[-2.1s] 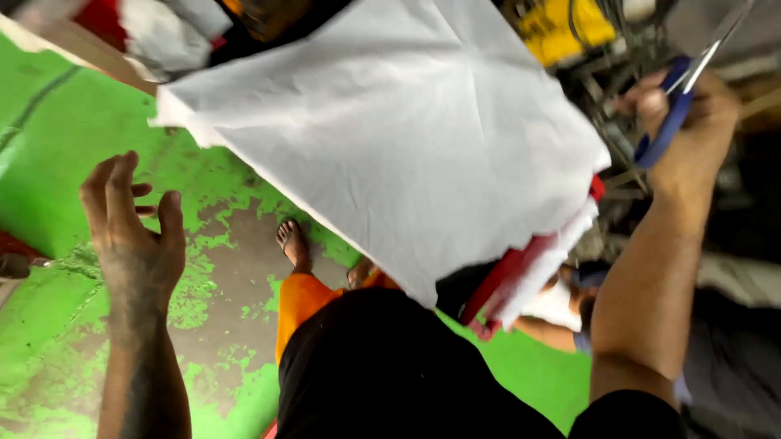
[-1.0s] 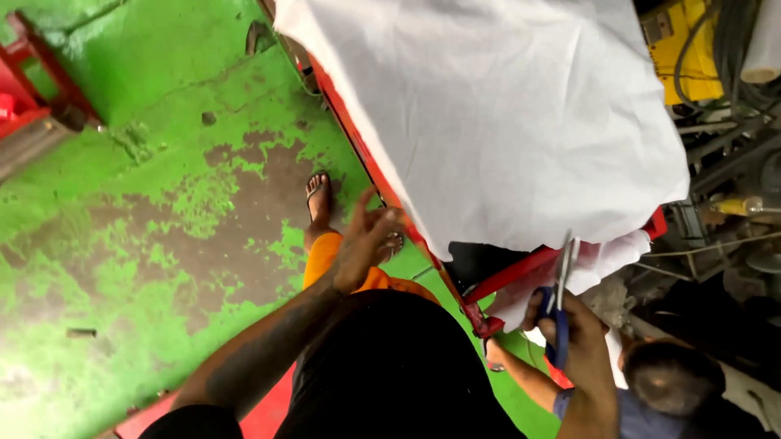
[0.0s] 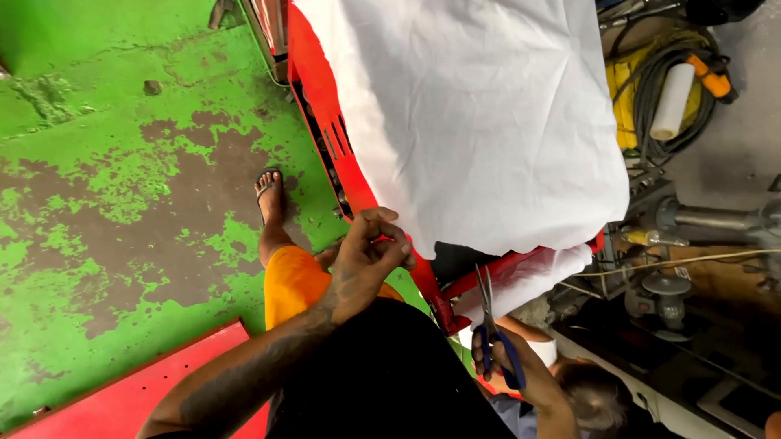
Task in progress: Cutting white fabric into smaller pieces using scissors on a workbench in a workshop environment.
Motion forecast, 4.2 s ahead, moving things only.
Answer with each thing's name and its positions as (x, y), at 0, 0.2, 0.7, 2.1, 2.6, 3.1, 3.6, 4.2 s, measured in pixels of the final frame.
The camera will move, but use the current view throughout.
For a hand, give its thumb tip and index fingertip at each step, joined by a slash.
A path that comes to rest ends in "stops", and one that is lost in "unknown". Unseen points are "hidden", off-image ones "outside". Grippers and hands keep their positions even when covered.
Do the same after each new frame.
blue-handled scissors: (489, 324) (483, 313) (488, 321) (504, 288) (505, 284) (511, 280) (509, 275) (512, 263)
large white fabric sheet: (476, 128) (476, 128) (473, 132) (473, 130) (497, 121) (512, 118) (512, 107) (534, 105)
left hand: (405, 245)/(397, 222) (422, 252)/(423, 246) (455, 230)/(453, 243) (490, 237)/(489, 243) (516, 252)/(505, 248) (519, 245)/(512, 246) (527, 242)/(515, 245) (536, 256)/(528, 259)
right hand: (493, 338)/(473, 351) (489, 328)/(467, 339) (496, 335)/(468, 343) (506, 307)/(482, 316) (509, 295)/(482, 305) (518, 294)/(486, 306) (510, 293)/(494, 309) (517, 273)/(491, 290)

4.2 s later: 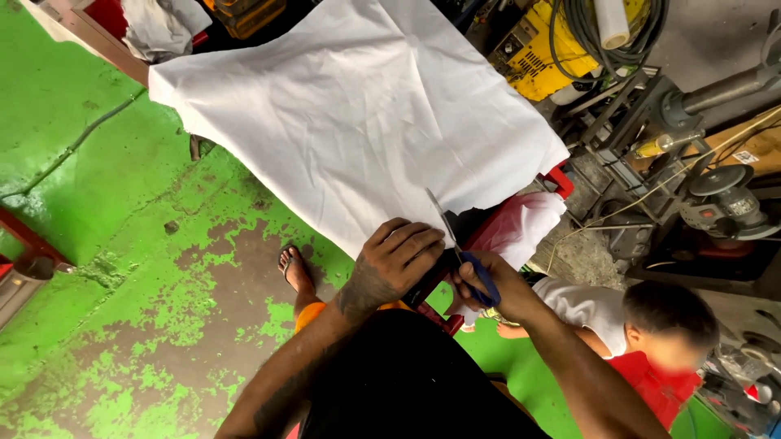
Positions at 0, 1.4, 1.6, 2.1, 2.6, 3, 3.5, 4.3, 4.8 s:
blue-handled scissors: (459, 251) (442, 206) (439, 198) (442, 192) (426, 186) (411, 178) (405, 177) (399, 172) (395, 170)
large white fabric sheet: (366, 122) (333, 133) (331, 136) (331, 130) (340, 131) (344, 126) stops
left hand: (443, 243)/(441, 248) (425, 258)/(424, 251) (419, 257)/(418, 249) (421, 267)/(420, 257) (425, 279)/(424, 273) (423, 282)/(422, 278) (422, 284)/(422, 278) (411, 292)/(418, 281) (411, 298)/(417, 285)
right hand: (462, 260)/(456, 284) (442, 213)/(450, 249) (437, 205)/(451, 235) (450, 195)/(457, 224) (425, 189)/(436, 223) (406, 177)/(419, 211) (401, 177)/(415, 213) (392, 166)/(400, 201) (376, 160)/(384, 197)

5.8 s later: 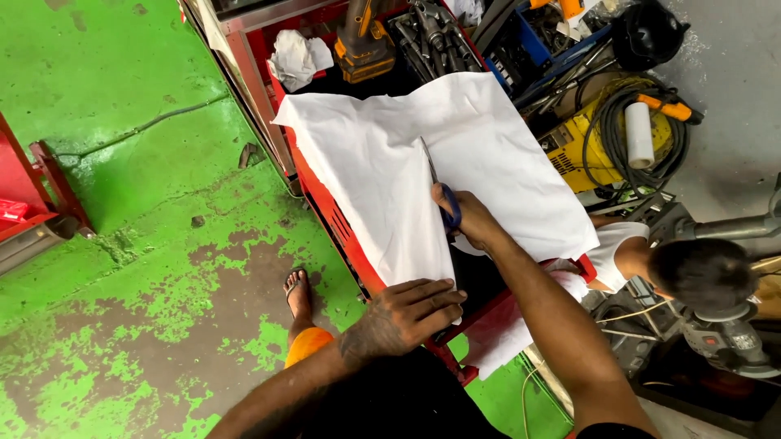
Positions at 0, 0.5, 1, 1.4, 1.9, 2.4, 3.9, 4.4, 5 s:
blue-handled scissors: (438, 188) (439, 183) (430, 168) (425, 151) (421, 123) (416, 100) (585, 255) (534, 83) (502, 198)
large white fabric sheet: (433, 171) (437, 172) (448, 167) (458, 163) (479, 139) (527, 174) stops
smaller white fabric piece: hidden hidden hidden hidden hidden (372, 197) (344, 223) (411, 195) (415, 182)
left hand: (457, 312)/(458, 309) (462, 323)/(464, 321) (469, 332)/(467, 329) (468, 342)/(471, 341) (465, 356)/(471, 351) (448, 364)/(456, 356) (115, 6)/outside (249, 183)/(246, 180) (323, 222)/(324, 211)
right hand: (431, 182)/(441, 215) (431, 178)/(439, 209) (423, 159)/(425, 193) (415, 140)/(421, 181) (414, 114)/(423, 152) (411, 88)/(420, 125) (540, 256)/(555, 246) (496, 97)/(511, 97) (483, 200)/(488, 215)

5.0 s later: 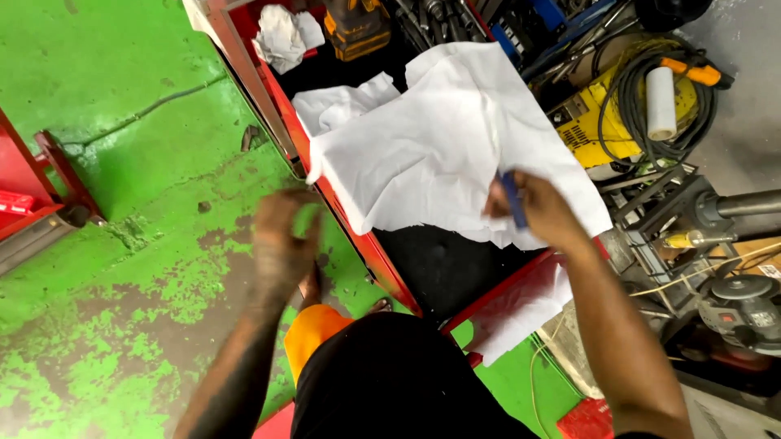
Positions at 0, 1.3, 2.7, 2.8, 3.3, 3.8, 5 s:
blue-handled scissors: (508, 180) (447, 261) (434, 262) (434, 261) (433, 253) (433, 248) (440, 230)
smaller white fabric piece: (415, 165) (389, 168) (419, 160) (422, 161) (420, 162) (411, 165) (422, 175)
left hand: (319, 209)/(319, 198) (413, 224)/(415, 222) (418, 227)/(418, 227) (421, 230)/(420, 230) (420, 234)/(425, 235) (424, 246)/(428, 246) (386, 162)/(379, 152)
right hand: (487, 183)/(493, 198) (451, 265)/(437, 293) (431, 276)/(430, 300) (444, 272)/(423, 297) (439, 260)/(430, 289) (438, 247)/(430, 280) (445, 233)/(440, 270)

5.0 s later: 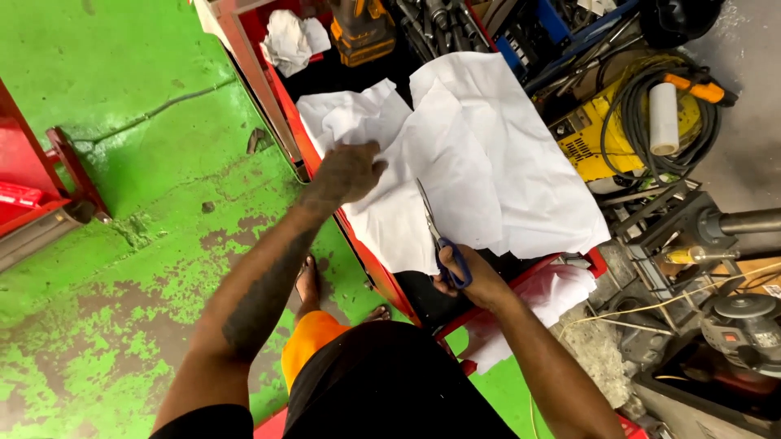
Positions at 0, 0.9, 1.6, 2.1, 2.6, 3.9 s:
blue-handled scissors: (437, 238) (449, 215) (403, 156) (444, 238) (421, 216) (439, 197)
large white fabric sheet: (531, 165) (531, 165) (531, 165) (531, 165) (531, 165) (499, 161)
smaller white fabric piece: (421, 183) (431, 141) (335, 107) (369, 144) (369, 135) (369, 135)
left hand: (385, 169)/(379, 159) (557, 45)/(555, 13) (373, 18)/(385, 8) (398, 127)/(413, 127) (301, 207)/(309, 217) (210, 264)/(206, 265)
right hand: (442, 241)/(436, 277) (469, 260)/(420, 238) (392, 186)/(368, 178) (423, 253)/(444, 253) (414, 224)/(428, 220) (468, 114)/(474, 84)

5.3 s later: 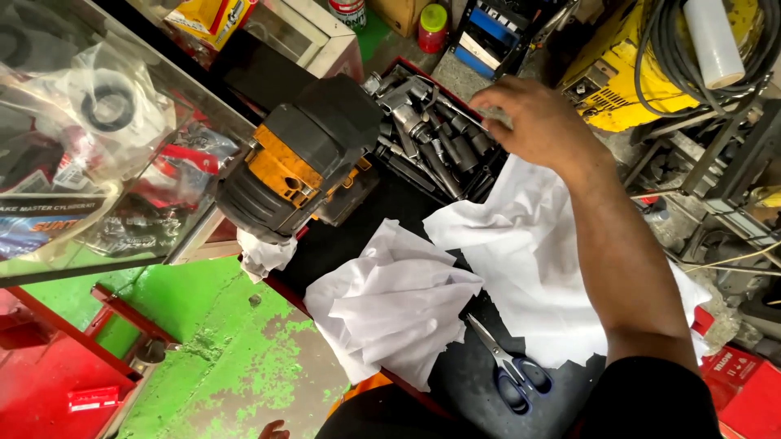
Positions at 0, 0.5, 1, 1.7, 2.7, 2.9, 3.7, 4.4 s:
metal air blow gun: (403, 100) (403, 100) (398, 94) (478, 82) (367, 296) (360, 282) stops
round-headed metal tool: hidden hidden hidden (417, 78) (426, 83) (425, 81) (351, 339) (347, 338)
long metal bar tool: (439, 168) (439, 168) (439, 168) (439, 168) (439, 168) (439, 168) (439, 168) (441, 86)
right hand: (486, 128)/(477, 109) (462, 164)/(459, 146) (400, 135)/(404, 76) (470, 119)/(449, 93) (430, 109)/(432, 68) (428, 98)/(435, 66) (455, 193)/(453, 136) (458, 100)/(471, 105)

